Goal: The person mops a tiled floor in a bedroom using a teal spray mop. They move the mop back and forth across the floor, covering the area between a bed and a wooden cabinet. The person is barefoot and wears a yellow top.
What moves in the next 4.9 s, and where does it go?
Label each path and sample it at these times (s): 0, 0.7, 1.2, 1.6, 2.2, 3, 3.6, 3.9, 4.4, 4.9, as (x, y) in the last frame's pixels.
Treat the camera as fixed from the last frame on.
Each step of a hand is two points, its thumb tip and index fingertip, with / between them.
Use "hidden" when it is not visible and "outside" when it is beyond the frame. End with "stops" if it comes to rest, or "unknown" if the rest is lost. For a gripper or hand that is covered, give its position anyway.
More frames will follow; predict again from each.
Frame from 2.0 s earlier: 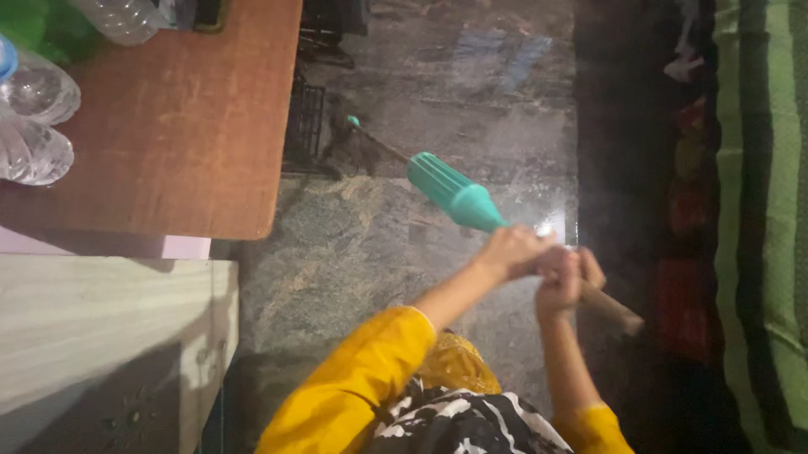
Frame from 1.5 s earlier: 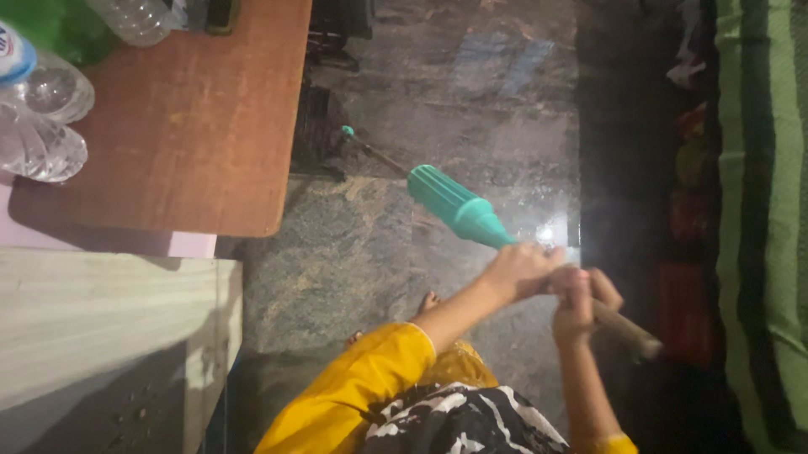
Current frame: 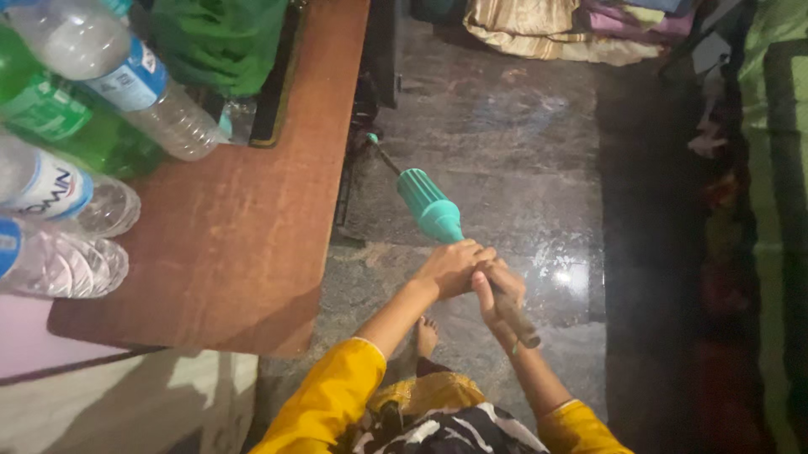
string mop with teal wringer sleeve: (428, 204) (410, 299) (429, 246) (455, 187) (479, 239) (456, 179) (463, 42) (477, 52) (475, 154) (483, 204)
left hand: (483, 275)/(485, 260) outside/(485, 419) (511, 375)/(508, 348) (509, 282)/(507, 271) (535, 322)/(543, 310) (487, 277)/(494, 273) (481, 115)/(488, 111) (501, 131)/(506, 128) (509, 258)/(520, 255) (514, 310)/(515, 299)
right hand: (475, 271)/(475, 277) (471, 444)/(478, 450) (505, 375)/(507, 371) (508, 261)/(509, 276) (537, 322)/(532, 321) (483, 265)/(485, 280) (466, 99)/(477, 105) (485, 108)/(491, 116) (493, 230)/(491, 237) (521, 299)/(522, 311)

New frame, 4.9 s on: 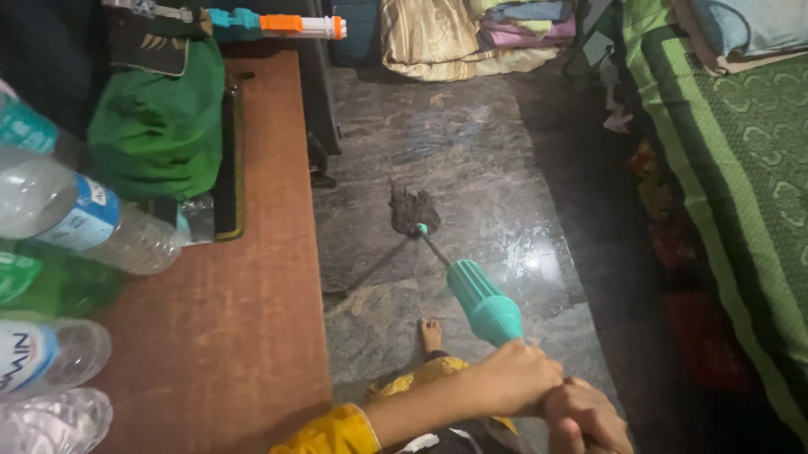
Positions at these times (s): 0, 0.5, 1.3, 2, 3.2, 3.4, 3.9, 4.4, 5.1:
string mop with teal wringer sleeve: (484, 301) (499, 213) (559, 286) (607, 336) (566, 189) (616, 259) (652, 324) (597, 147) (593, 103)
left hand: (547, 402)/(543, 389) (529, 291)/(528, 284) (599, 371)/(609, 361) (657, 453)/(665, 430) (572, 256)/(577, 249) (619, 330)/(623, 330) (672, 422)/(676, 405) (591, 225)/(596, 218) (588, 176)/(586, 175)
right hand: (566, 423)/(567, 427) (542, 291)/(539, 296) (598, 384)/(611, 396) outside (570, 259)/(592, 271) (619, 342)/(639, 362) (715, 447)/(711, 452) (601, 210)/(599, 221) (594, 144)/(597, 156)

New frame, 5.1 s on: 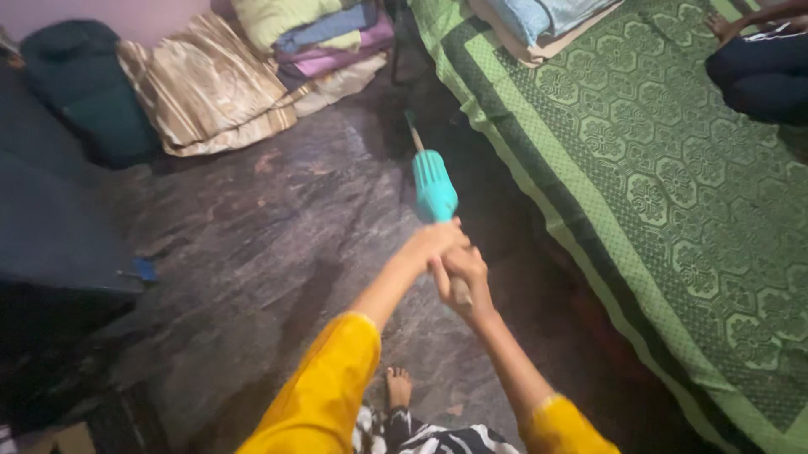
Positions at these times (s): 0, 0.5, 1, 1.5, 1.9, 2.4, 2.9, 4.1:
string mop with teal wringer sleeve: (434, 185) outside outside (456, 253) (455, 258) outside outside outside
left hand: (463, 254)/(462, 251) outside outside (448, 335)/(456, 311) (459, 319)/(459, 314) outside outside outside
right hand: (434, 258)/(441, 273) outside outside (413, 353)/(434, 350) (416, 347)/(434, 358) outside outside outside

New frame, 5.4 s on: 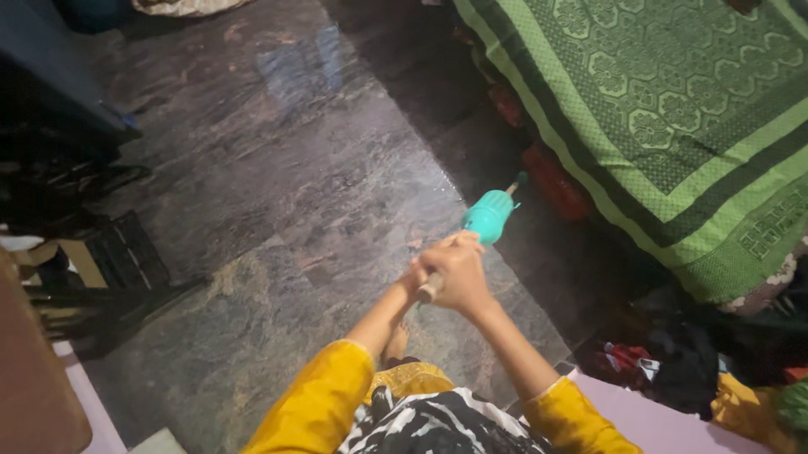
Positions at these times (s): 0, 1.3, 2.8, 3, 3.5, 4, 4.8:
string mop with teal wringer sleeve: (487, 217) (385, 248) (454, 361) (446, 334) (346, 193) (318, 214) (363, 388)
left hand: (439, 262)/(445, 265) (462, 332)/(460, 323) outside (586, 430)/(606, 397) (427, 232)/(426, 228) (385, 247)/(378, 247) (485, 401)/(480, 392)
right hand: (418, 272)/(429, 272) (443, 369)/(450, 373) outside outside (436, 236)/(429, 242) (365, 264)/(375, 274) outside

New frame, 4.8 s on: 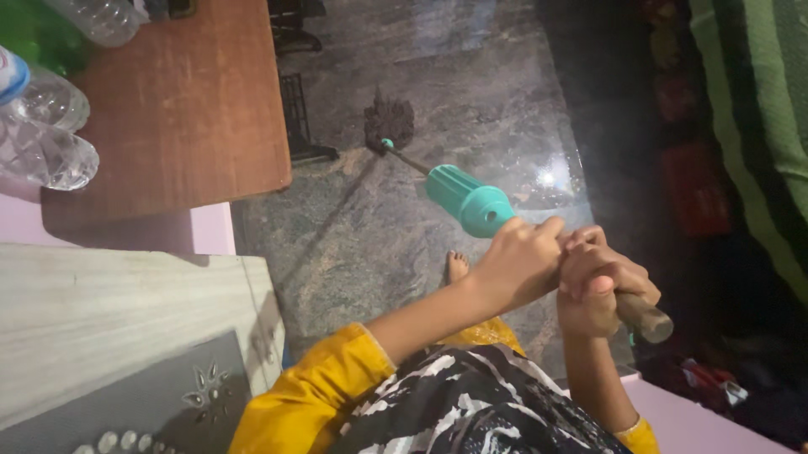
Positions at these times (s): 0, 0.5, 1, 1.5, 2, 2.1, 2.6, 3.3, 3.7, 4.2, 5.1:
string mop with teal wringer sleeve: (468, 201) (408, 94) (441, 111) (516, 175) (458, 102) (443, 76) (412, 7) (482, 74) (442, 29) outside outside
left hand: (561, 262)/(558, 255) (484, 133)/(481, 127) (519, 153)/(514, 149) (638, 226)/(631, 217) (524, 172)/(526, 165) (497, 148)/(500, 142) (447, 73)/(444, 69) (572, 139)/(563, 135) (500, 112)/(504, 104) outside (464, 26)/(463, 27)
right hand: (605, 287)/(583, 298) (493, 121)/(484, 132) (532, 143)/(520, 157) (702, 220)/(682, 257) (553, 157)/(541, 182) (510, 133)/(503, 154) (428, 63)/(443, 74) (603, 102)/(593, 143) (522, 73)/(507, 96) outside outside

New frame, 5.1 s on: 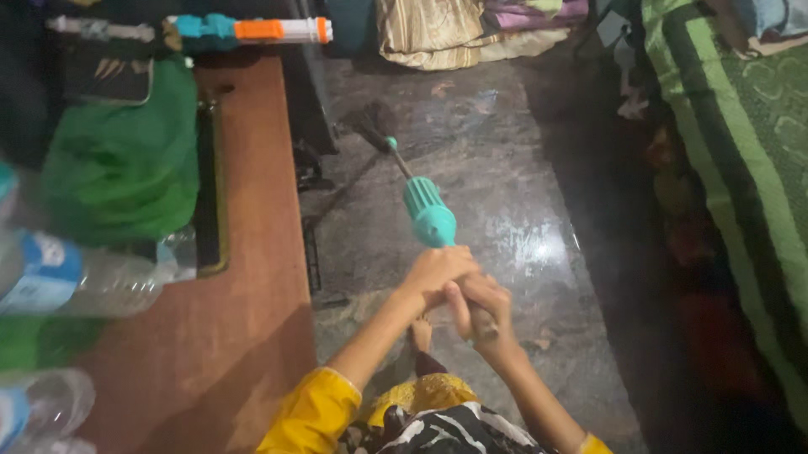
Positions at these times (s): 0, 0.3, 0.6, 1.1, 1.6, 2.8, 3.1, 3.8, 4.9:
string mop with teal wringer sleeve: (429, 212) (443, 320) (453, 325) (453, 169) (471, 160) (538, 279) (524, 168) (530, 119) (571, 199)
left hand: (472, 283)/(470, 278) (509, 401)/(508, 395) (498, 410)/(505, 404) (463, 241)/(471, 234) (478, 228)/(483, 224) (529, 355)/(540, 340) (512, 241)/(521, 236) (519, 182)/(525, 175) (531, 249)/(546, 238)
right hand: (451, 284)/(453, 295) (498, 425)/(499, 445) (495, 432)/(493, 450) (445, 240)/(452, 244) (464, 230)/(479, 238) (498, 352)/(511, 367) (496, 236)/(506, 240) (500, 168)/(505, 172) (493, 237)/(505, 248)

